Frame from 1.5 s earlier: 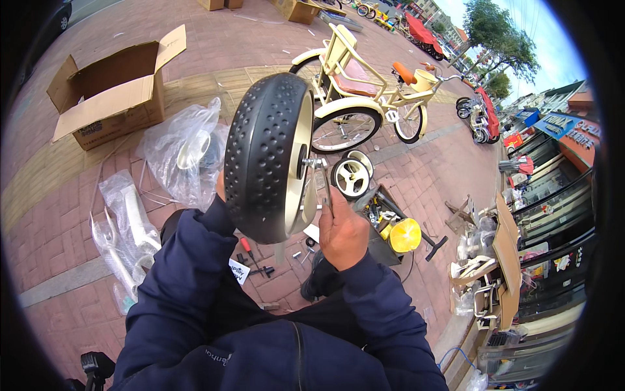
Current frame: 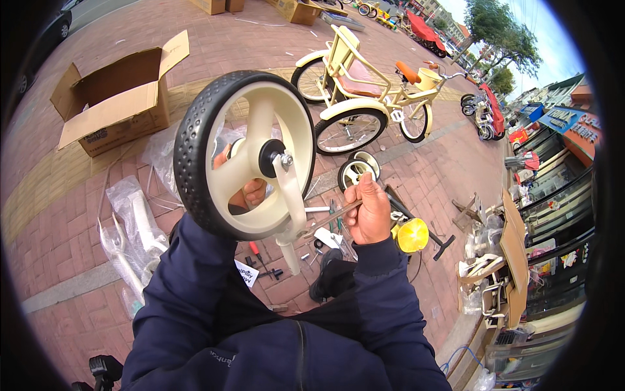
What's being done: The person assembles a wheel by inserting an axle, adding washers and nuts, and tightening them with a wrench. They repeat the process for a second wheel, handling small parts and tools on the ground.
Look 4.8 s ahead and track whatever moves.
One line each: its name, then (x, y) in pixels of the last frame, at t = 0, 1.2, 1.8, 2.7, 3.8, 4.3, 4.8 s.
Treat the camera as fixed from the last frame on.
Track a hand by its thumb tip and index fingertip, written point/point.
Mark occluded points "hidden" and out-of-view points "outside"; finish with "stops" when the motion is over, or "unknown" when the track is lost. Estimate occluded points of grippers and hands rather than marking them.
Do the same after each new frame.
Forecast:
black-tyred wheel with cream fork: (246, 158) (257, 160) (296, 188) (300, 198) (303, 177) (275, 150) (296, 160)
steel open-ended wrench: (335, 215) (319, 181) (360, 201) (351, 209) (348, 219) (309, 244) (311, 247)
left hand: (223, 150)/(257, 156) (237, 156)/(257, 171) (252, 165)/(255, 191) (309, 219)/(318, 210) (269, 167)/(273, 192) (235, 147)/(255, 169) (209, 138)/(226, 147)
right hand: (370, 175)/(358, 194) (327, 195)/(328, 190) (376, 190)/(374, 179) (354, 214)/(378, 195) (358, 198)/(348, 214) (284, 255)/(301, 252) (287, 261)/(288, 257)

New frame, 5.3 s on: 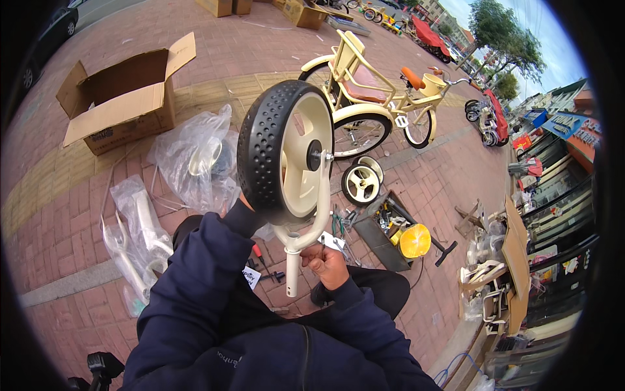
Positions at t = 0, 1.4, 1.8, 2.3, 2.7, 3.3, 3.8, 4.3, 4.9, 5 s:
black-tyred wheel with cream fork: (287, 158) (299, 199) (295, 199) (291, 203) (293, 205) (303, 202) (303, 199) (289, 187) (282, 177) (279, 176)
steel open-ended wrench: (320, 249) (386, 207) (343, 239) (369, 186) (356, 183) (370, 179) (365, 201) (393, 216) (340, 211) (381, 205)
left hand: (277, 175)/(292, 162) (258, 163)/(299, 184) (252, 171)/(292, 185) (248, 171)/(291, 179) (261, 170)/(291, 180) (270, 162)/(298, 188) (274, 168)/(299, 187) (288, 186)/(301, 166) (269, 175)/(286, 168) (271, 179)/(288, 171)
right hand: (311, 258)/(301, 254) (394, 192)/(375, 201) (337, 230)/(331, 237) (375, 169)/(363, 175) (354, 170)/(337, 187) (358, 173)/(346, 189) (333, 207)/(342, 202) (383, 212)/(380, 210) (331, 208)/(328, 217) (347, 203)/(342, 213)

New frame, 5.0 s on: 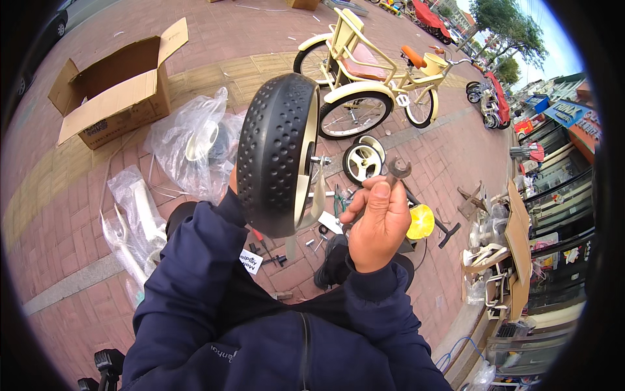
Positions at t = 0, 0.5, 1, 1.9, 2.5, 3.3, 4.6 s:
black-tyred wheel with cream fork: (278, 156) (267, 152) (276, 157) (289, 191) (272, 154) (297, 160) (287, 153)
steel open-ended wrench: (387, 186) (359, 181) (328, 182) (353, 200) (326, 177) hidden (287, 274)
left hand: (269, 160)/(288, 151) (261, 163)/(281, 158) (253, 151)/(279, 161) (309, 199)/(308, 173) (264, 155)/(280, 154) (250, 144)/(264, 169) (236, 139)/(247, 153)
right hand: (350, 184)/(346, 194) (350, 182)/(350, 192) (328, 184)/(333, 165) (378, 150)/(373, 160) (328, 196)/(329, 195) (328, 216)/(330, 187) (281, 284)/(294, 282)

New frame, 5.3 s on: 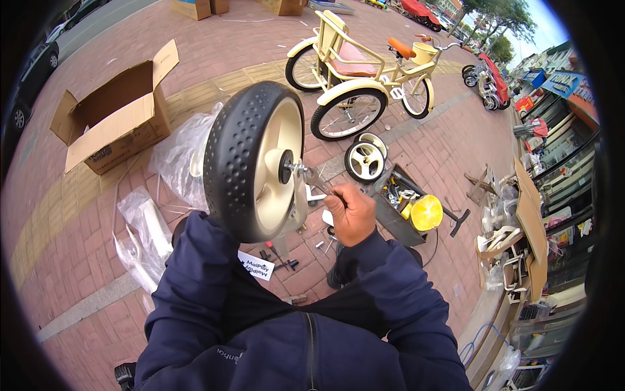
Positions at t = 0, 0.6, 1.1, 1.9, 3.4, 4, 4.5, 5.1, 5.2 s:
black-tyred wheel with cream fork: (255, 163) (264, 170) (285, 177) (180, 127) (162, 325) hidden hidden hidden hidden
steel open-ended wrench: (324, 188) (320, 190) (317, 205) (299, 286) hidden (289, 288) stops
left hand: (231, 159)/(255, 175) (250, 168)/(264, 192) (248, 159)/(264, 177) (151, 140)/(171, 143) (153, 322)/(146, 325) (279, 179)/(272, 169) (265, 203)/(260, 187) (265, 221)/(262, 195) (266, 220)/(262, 195)
right hand: (323, 198)/(332, 194) (321, 194)/(329, 198) (322, 205)/(313, 224) (307, 291)/(314, 289) (303, 273)/(308, 270) (290, 273)/(297, 272) (297, 244)/(300, 242) (296, 219)/(298, 215) (297, 219)/(300, 215)

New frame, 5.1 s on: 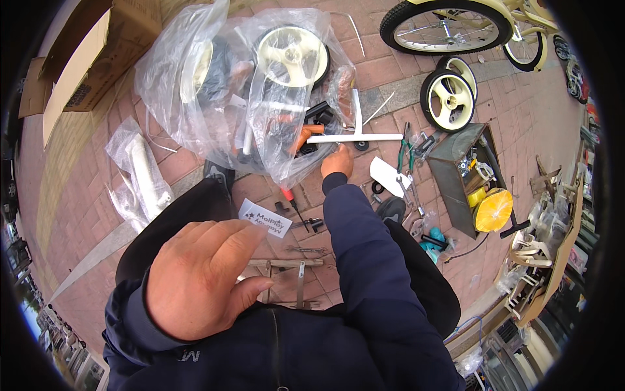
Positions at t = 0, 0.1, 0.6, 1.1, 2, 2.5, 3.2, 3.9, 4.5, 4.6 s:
steel axle bolt: hidden hidden (346, 136) (391, 218) (398, 220) (389, 229) (391, 229) (389, 225) stops
small steel nut: hidden hidden hidden hidden (409, 209) (404, 225) (403, 226) (402, 223) (399, 224) (396, 223)
left hand: (261, 284)/(257, 232) (262, 285)/(257, 232) (266, 260)/(265, 214) (378, 241)/(381, 198) (380, 246)/(364, 242) (366, 238)/(348, 244) (368, 239)/(350, 242) (364, 229)/(348, 236) (360, 228)/(343, 230) (359, 229)/(340, 230)
right hand: (334, 152)/(338, 145) (336, 151)/(341, 144) (343, 140)/(349, 137) (430, 225)/(419, 208) (415, 221)/(403, 197) (414, 230)/(403, 206) (414, 232)/(404, 204) (414, 223)/(402, 204) (409, 226)/(398, 195) (405, 227)/(396, 193)

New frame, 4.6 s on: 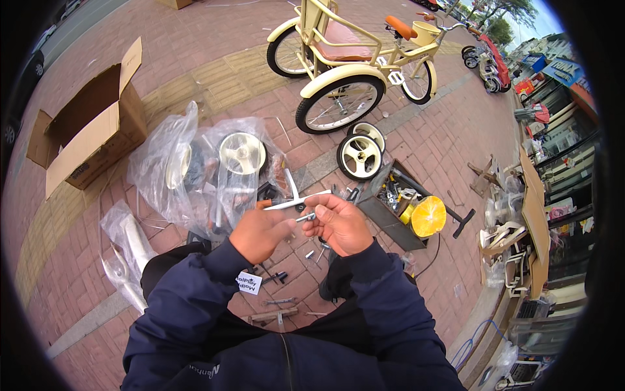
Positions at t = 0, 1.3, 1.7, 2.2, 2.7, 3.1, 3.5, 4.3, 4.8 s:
steel axle bolt: (306, 218) (294, 221) (293, 219) (292, 222) (290, 210) (292, 218) (293, 218) (295, 216) (292, 221)
small steel nut: (312, 216) (303, 220) (302, 216) (301, 211) (300, 205) hidden hidden hidden hidden
left hand: (289, 223)/(282, 232) (282, 225)/(276, 235) (284, 223)/(278, 234) (285, 226)/(278, 236) (276, 214)/(276, 230) (280, 220)/(279, 234) stops
right hand: (318, 215)/(306, 200) (309, 211)/(296, 203) (306, 208)/(295, 205) (301, 214)/(302, 214) (298, 211)/(303, 208) (302, 211)/(295, 211) (300, 214)/(291, 209) stops

